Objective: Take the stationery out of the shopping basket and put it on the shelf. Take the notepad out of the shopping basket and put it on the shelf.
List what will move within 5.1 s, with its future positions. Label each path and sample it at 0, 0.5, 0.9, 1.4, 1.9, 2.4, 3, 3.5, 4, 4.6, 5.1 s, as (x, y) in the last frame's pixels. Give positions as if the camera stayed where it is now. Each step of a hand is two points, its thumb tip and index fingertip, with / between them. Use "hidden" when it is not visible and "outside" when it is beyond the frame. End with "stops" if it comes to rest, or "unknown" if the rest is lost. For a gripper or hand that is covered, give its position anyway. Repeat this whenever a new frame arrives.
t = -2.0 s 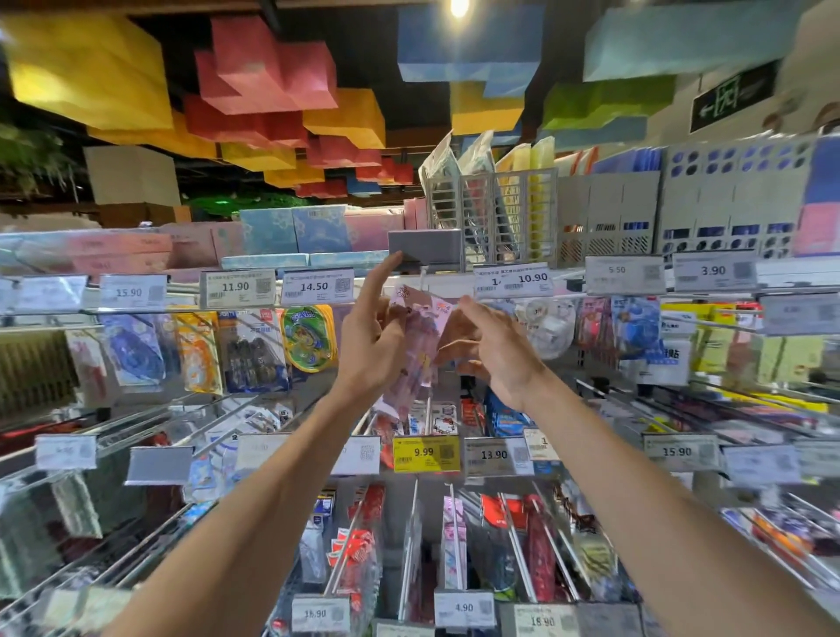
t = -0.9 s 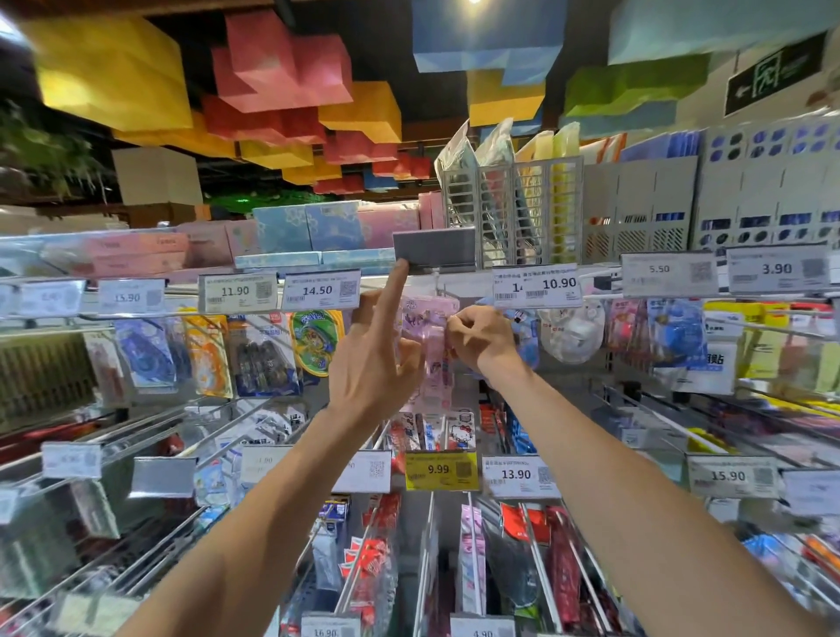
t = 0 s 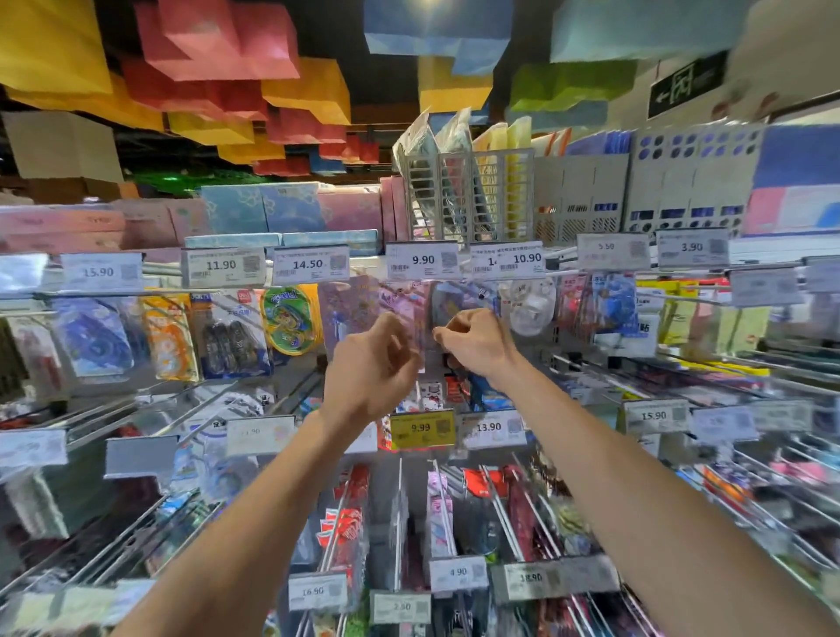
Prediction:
left hand: (413, 352)/(404, 345) (532, 425)/(531, 399) outside unknown
right hand: (435, 330)/(453, 349) (588, 398)/(583, 401) outside unknown

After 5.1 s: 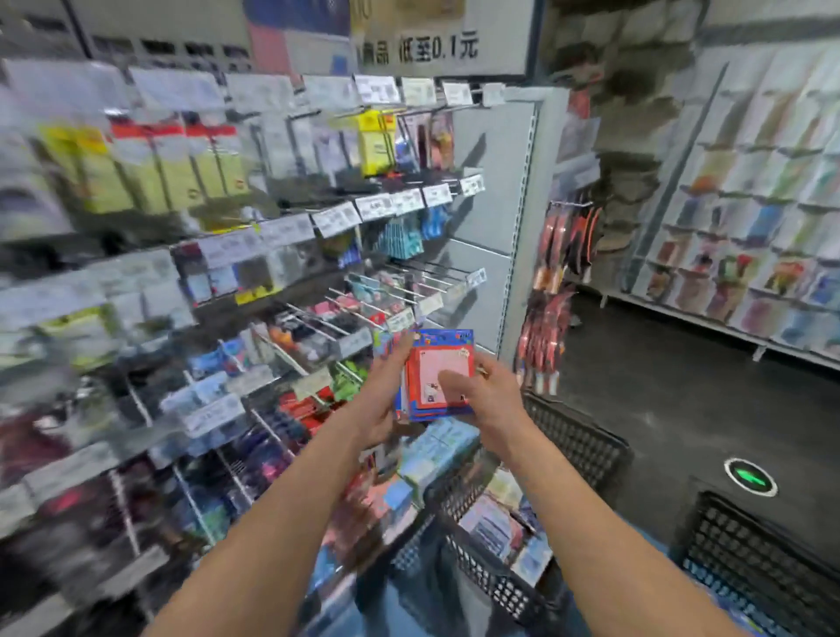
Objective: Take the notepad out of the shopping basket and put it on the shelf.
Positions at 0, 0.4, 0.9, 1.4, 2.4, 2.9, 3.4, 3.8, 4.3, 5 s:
grey-backed hinged price tag holder: hidden (198, 238) (198, 238) (198, 238) (198, 238) (195, 207) (196, 200) (192, 205) stops
pink notepad with red border: (442, 373) (271, 369) (152, 388) (154, 328) (240, 297) (238, 278) (225, 261) (219, 260) (212, 259) (183, 248)
blue checkered notepad: hidden hidden hidden hidden (161, 303) (152, 264) (163, 308) (171, 322) stops
left hand: (422, 332)/(429, 358) (173, 334)/(230, 356) (46, 374)/(66, 397) (88, 333)/(92, 327) (161, 249)/(173, 272) (156, 210)/(181, 228) (203, 263)/(185, 219) (197, 280)/(186, 223) (197, 279)/(191, 220) (194, 278)/(179, 223)
right hand: (440, 386)/(441, 366) (277, 377)/(282, 363) (157, 389)/(182, 366) (167, 343)/(169, 330) (254, 315)/(247, 292) (254, 295)/(237, 277) (235, 285)/(229, 272) (224, 283)/(221, 272) (217, 283)/(211, 280) (218, 323)/(219, 327)

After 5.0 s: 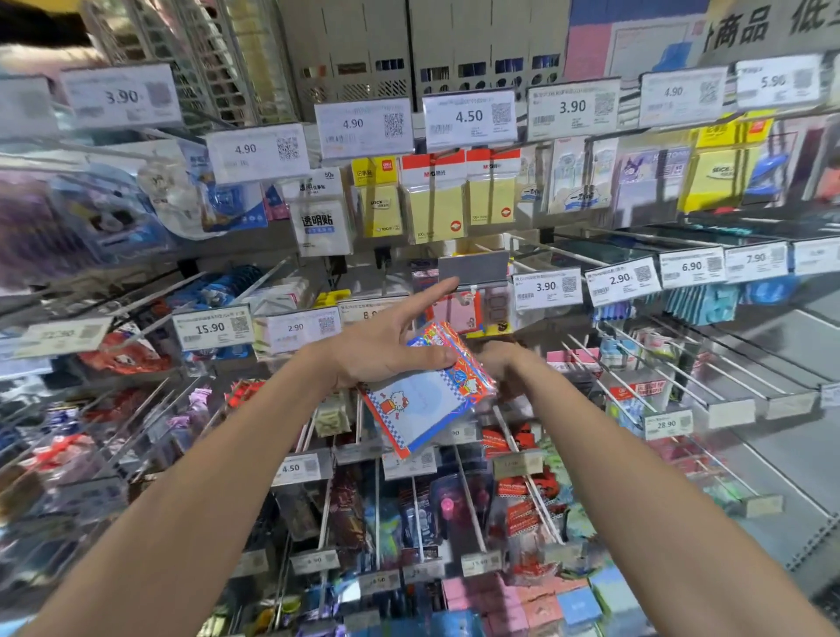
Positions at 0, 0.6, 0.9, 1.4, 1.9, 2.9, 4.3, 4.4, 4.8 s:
blue checkered notepad: (423, 397) (467, 381) (482, 371) (488, 366) (537, 382) (472, 337) (460, 312) (460, 312) hidden
red Hello Kitty apple notepad: hidden hidden hidden (432, 359) (443, 398) (433, 404) (483, 396) (509, 373) (483, 357)
pink notepad with red border: hidden hidden hidden hidden hidden hidden (433, 379) (439, 389) (428, 395)
left hand: (455, 356)/(461, 283) (475, 331)/(459, 281) (462, 303)/(454, 281) (447, 305)/(451, 286) (443, 332)/(450, 279) (442, 335)/(446, 277) (434, 331)/(440, 289) (433, 338)/(443, 291) (432, 344)/(447, 306)
right hand: (466, 383)/(466, 385) (475, 359)/(509, 354) (509, 348)/(516, 354) (511, 348)/(516, 342) (552, 353)/(562, 357) (476, 316)/(479, 321) (503, 356)/(507, 360) (524, 343)/(531, 347) (493, 320)/(496, 323)

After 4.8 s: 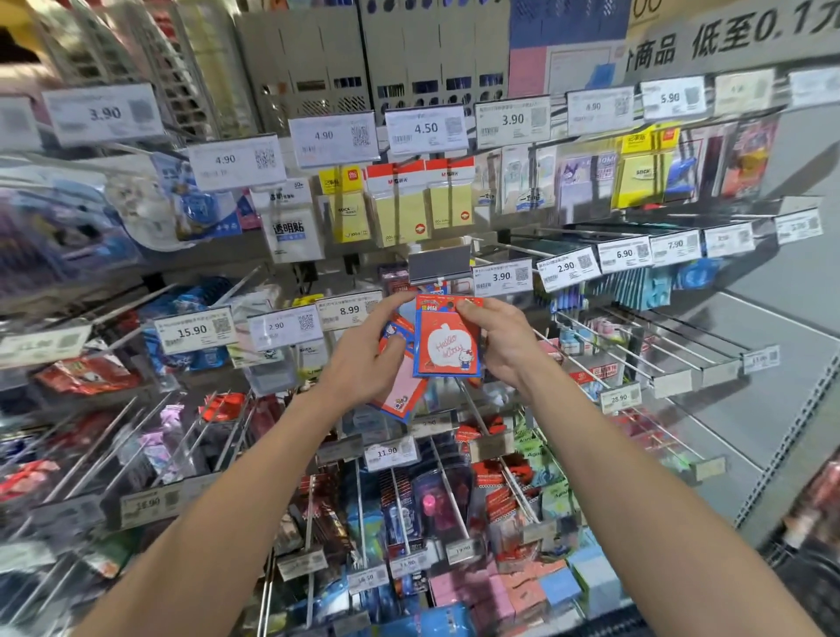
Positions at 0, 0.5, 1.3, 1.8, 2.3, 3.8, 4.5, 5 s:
red Hello Kitty apple notepad: (448, 340) (439, 329) (416, 314) (424, 307) stops
pink notepad with red border: (400, 378) (396, 382) (393, 379) (418, 381) (462, 378) (453, 376) (463, 376) (452, 366)
left hand: (401, 332)/(412, 297) (398, 330)/(406, 279) (378, 361)/(390, 332) (406, 351)/(394, 346) (421, 343)/(444, 347) (447, 358)/(441, 355) (447, 368)/(447, 357) (435, 358)/(431, 343)
right hand: (453, 307)/(456, 310) (438, 300)/(442, 308) (441, 294)/(446, 312) (423, 348)/(449, 346) (468, 347)/(471, 347) (454, 336)/(466, 343) (463, 336)/(474, 336) (467, 328)/(459, 334)

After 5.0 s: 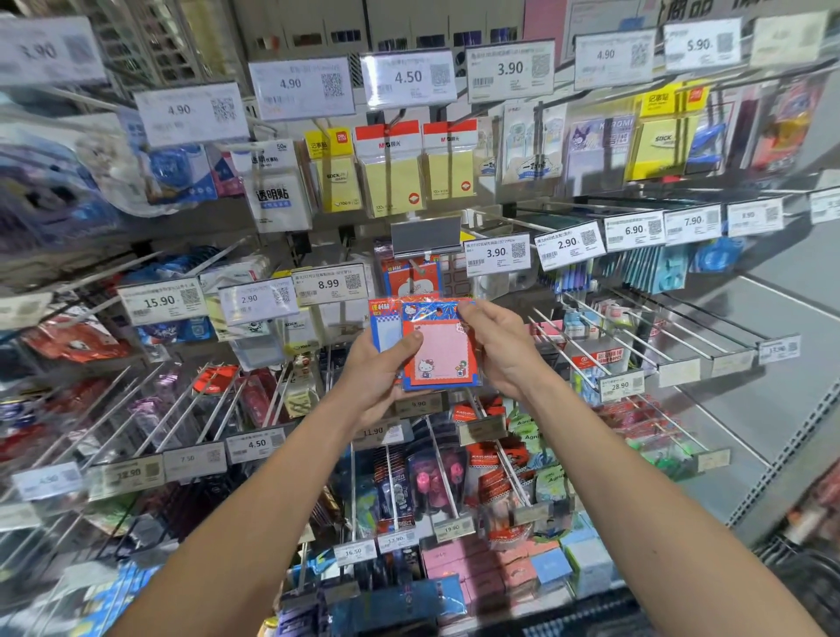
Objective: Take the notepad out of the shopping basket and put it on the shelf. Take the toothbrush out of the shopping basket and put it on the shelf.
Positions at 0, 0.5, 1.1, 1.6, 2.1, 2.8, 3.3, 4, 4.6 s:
pink notepad with red border: (440, 348) (433, 341) (426, 315) (425, 305) (417, 286) hidden hidden hidden hidden
blue checkered notepad: (386, 330) (381, 327) (371, 322) (374, 352) (378, 350) (419, 311) (414, 298) (441, 279) (441, 279)
left hand: (421, 338)/(419, 322) (416, 327)/(412, 323) (397, 309)/(399, 310) (376, 340)/(380, 329) (368, 335)/(370, 326) (413, 299)/(422, 298) (406, 332)/(407, 337) (450, 383)/(443, 395) outside
right hand: (457, 308)/(449, 314) (449, 298)/(445, 310) (435, 298)/(432, 296) (433, 289)/(435, 304) (426, 282)/(450, 308) (441, 276)/(455, 316) (464, 260)/(450, 286) (468, 382)/(477, 404) outside

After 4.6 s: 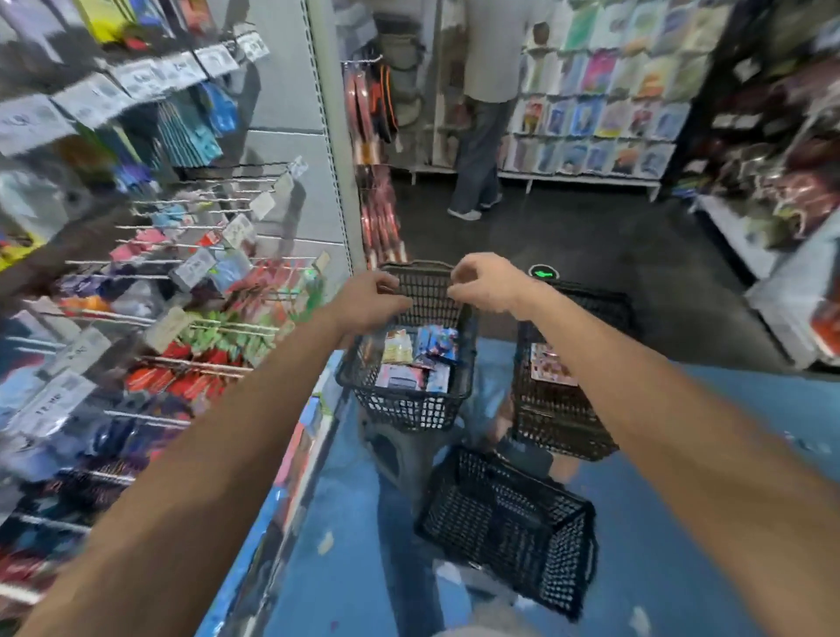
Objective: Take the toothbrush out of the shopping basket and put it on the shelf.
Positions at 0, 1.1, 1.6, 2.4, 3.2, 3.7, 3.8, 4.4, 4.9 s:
blue Hello Kitty toothbrush pack: hidden (589, 343) (564, 362) (580, 388) (586, 340) (435, 306) (371, 325) outside hidden
red Hello Kitty toothbrush pack: hidden (598, 361) (579, 385) (560, 379) (575, 338) (457, 266) (396, 269) outside hidden
left hand: (411, 301)/(404, 292) (603, 350)/(579, 361) (562, 374)/(568, 380) (562, 368)/(565, 382) (572, 326)/(574, 330) (417, 295)/(418, 301) (342, 305)/(354, 303) unknown
right hand: (449, 292)/(455, 287) (600, 358)/(602, 350) (571, 359)/(580, 355) (576, 389)/(576, 371) (576, 329)/(588, 320) (438, 308)/(446, 285) (386, 296)/(392, 285) outside unknown

